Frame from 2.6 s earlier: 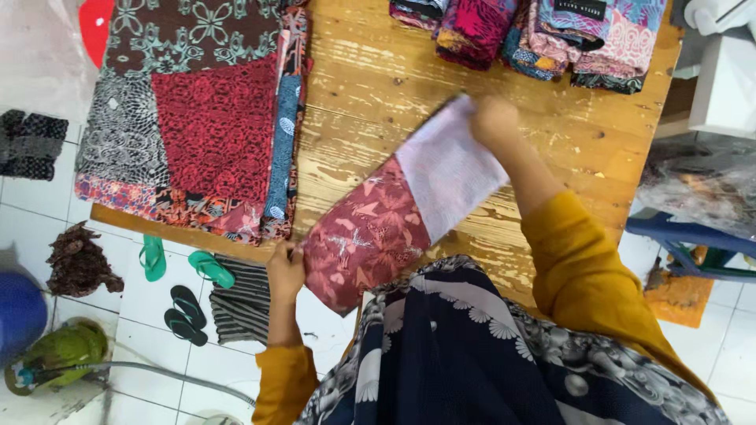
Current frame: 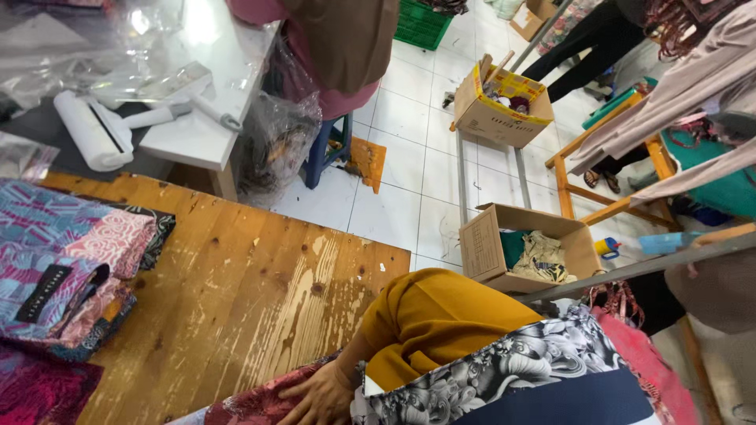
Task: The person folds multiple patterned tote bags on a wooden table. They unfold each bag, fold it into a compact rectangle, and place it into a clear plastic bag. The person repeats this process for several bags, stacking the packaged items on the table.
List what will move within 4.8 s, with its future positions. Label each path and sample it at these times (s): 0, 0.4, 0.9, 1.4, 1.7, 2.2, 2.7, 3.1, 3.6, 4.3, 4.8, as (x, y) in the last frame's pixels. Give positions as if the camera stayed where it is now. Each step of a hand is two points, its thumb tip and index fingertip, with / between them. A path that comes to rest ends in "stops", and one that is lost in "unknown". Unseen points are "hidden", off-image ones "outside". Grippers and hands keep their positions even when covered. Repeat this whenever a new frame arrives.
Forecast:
lavender, pink and dark green patchwork tote bag: (254, 407) outside outside outside outside outside stops
left hand: (189, 379)/(153, 373) outside outside outside outside outside outside outside unknown
right hand: outside outside outside (200, 406)/(196, 415) outside outside outside outside outside outside outside

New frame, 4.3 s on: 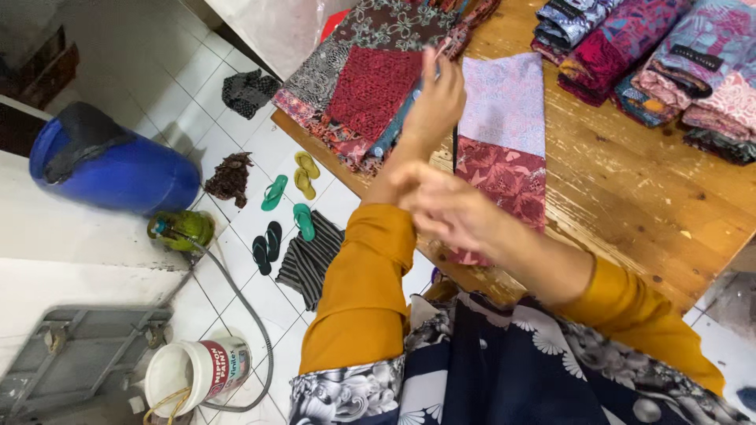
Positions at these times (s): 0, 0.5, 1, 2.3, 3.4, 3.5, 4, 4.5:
lavender, pink and dark green patchwork tote bag: (502, 153) (502, 153) (502, 153) (487, 172) (496, 166) (500, 183) (514, 179) (516, 182)
left hand: (451, 96)/(449, 79) (355, 55)/(357, 48) (557, 239)/(564, 203) (449, 278)/(457, 248) (466, 265)/(470, 237) (463, 260)/(466, 239) (462, 231)/(456, 222) (469, 227)/(458, 212)
right hand: (413, 208)/(395, 189) (411, 271)/(409, 270) unknown

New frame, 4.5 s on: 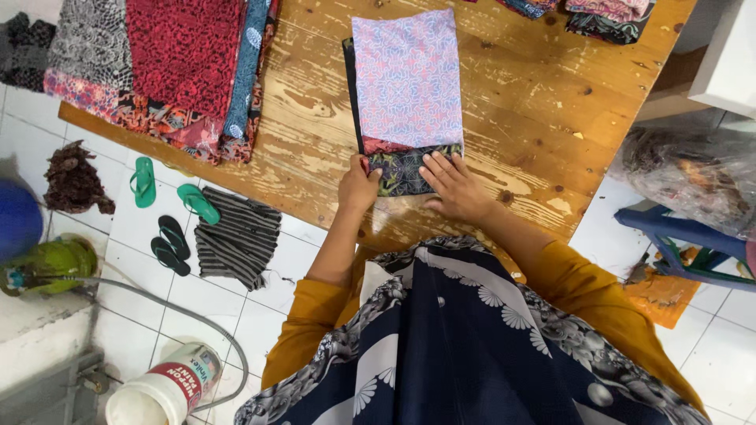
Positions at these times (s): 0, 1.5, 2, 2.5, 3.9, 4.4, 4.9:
lavender, pink and dark green patchwork tote bag: (408, 106) (410, 143) (413, 158) (412, 154) (411, 171) (417, 183) (414, 179)
left hand: (378, 172)/(361, 160) (399, 184)/(400, 126) (397, 188)/(400, 127) (398, 183)/(404, 122) (404, 177)/(400, 169) (385, 192)/(373, 182) (383, 199)/(373, 189)
right hand: (422, 202)/(418, 166) (432, 119)/(409, 100) (441, 141)/(424, 121) (436, 134)/(423, 119) (444, 172)/(433, 157) (445, 216)/(434, 191) (442, 208)/(434, 186)

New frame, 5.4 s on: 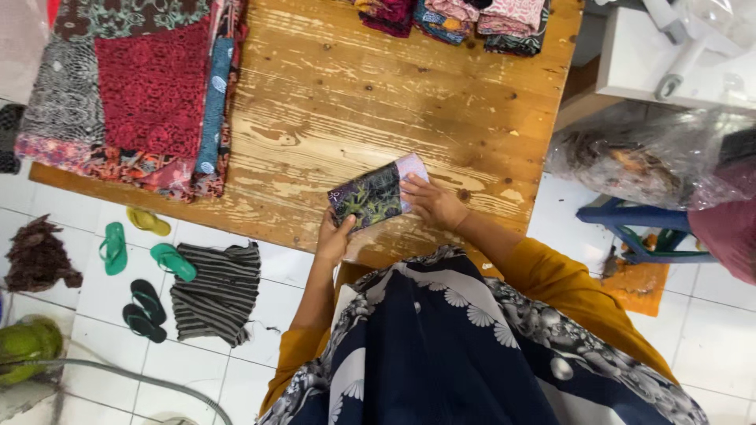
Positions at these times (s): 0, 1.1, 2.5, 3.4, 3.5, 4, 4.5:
lavender, pink and dark green patchwork tote bag: (378, 192) (382, 189) (371, 187) (388, 212) (389, 209) (400, 237) (392, 226)
left hand: (353, 214)/(343, 199) (346, 229)/(360, 218) (339, 197)/(332, 191) (356, 186)/(356, 182) (358, 187)/(357, 184) (363, 229)/(364, 218) (367, 202)/(367, 197)
right hand: (417, 209)/(404, 195) (409, 172)/(410, 163) (374, 212)/(362, 186) (417, 202)/(417, 190) (420, 202)/(421, 192) (431, 226)/(426, 209) (422, 241)/(416, 227)

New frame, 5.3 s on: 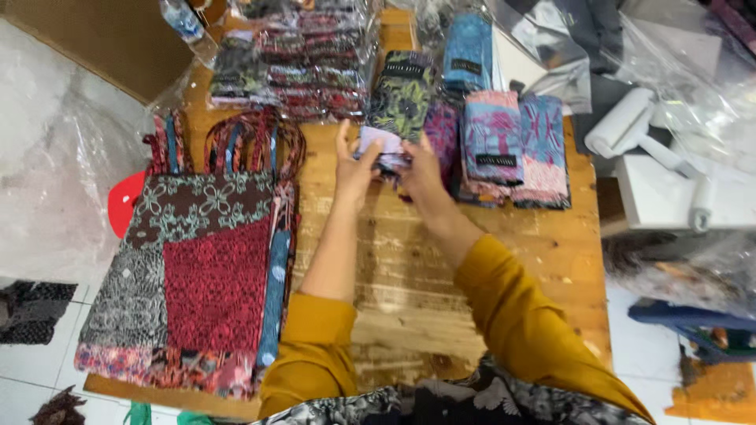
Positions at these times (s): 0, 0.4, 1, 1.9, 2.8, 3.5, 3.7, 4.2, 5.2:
lavender, pink and dark green patchwork tote bag: (397, 106) (383, 98) (369, 103) (374, 100) (372, 207) (413, 394) (407, 386) (407, 384) (398, 371)
left hand: (375, 147)/(353, 129) (367, 145)/(359, 135) (371, 149)/(338, 129) (353, 143)/(348, 143) (353, 235)/(350, 221) (401, 374)/(407, 375) (403, 403)/(398, 380) (389, 377)/(389, 366) (390, 318)/(390, 291)
right hand: (407, 145)/(410, 128) (387, 143)/(399, 128) (387, 139)/(385, 138) (390, 137)/(391, 142) (418, 245)/(420, 239) (455, 391)/(445, 381) (449, 380)/(444, 367) (450, 378)/(443, 355) (418, 349)/(417, 340)

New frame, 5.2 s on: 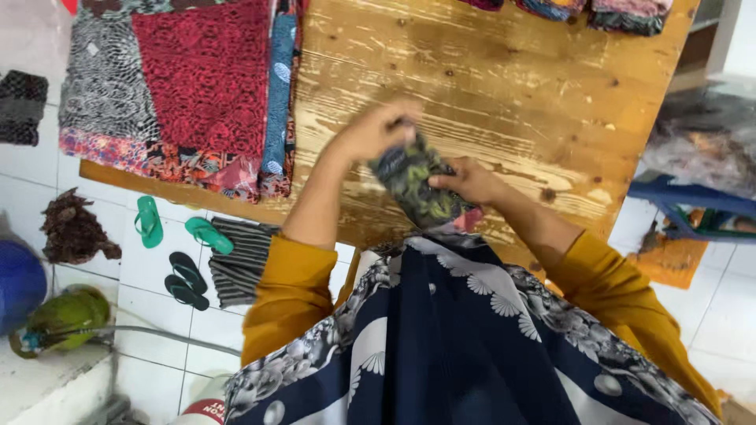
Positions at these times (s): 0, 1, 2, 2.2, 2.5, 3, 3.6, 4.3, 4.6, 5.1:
lavender, pink and dark green patchwork tote bag: (422, 181) (402, 1) outside outside outside outside stops
brown, red and black-white patchwork tote bag: (168, 59) (168, 59) (168, 59) (168, 59) (168, 59) (168, 59) (223, 68) (201, 70) (215, 72) (305, 90)
left hand: (409, 136)/(410, 107) (393, 93)/(371, 71) outside outside (341, 9)/outside (289, 181)/(271, 164) (242, 188)/(246, 188) (210, 184)/(237, 177) (194, 157)/(219, 149) (231, 171)/(209, 160)
right hand: (433, 177)/(431, 170) outside outside outside outside (295, 96)/(295, 72) (294, 70)/(307, 71) (272, 133)/(278, 137) (314, 157)/(306, 155) (447, 117)/(449, 120)

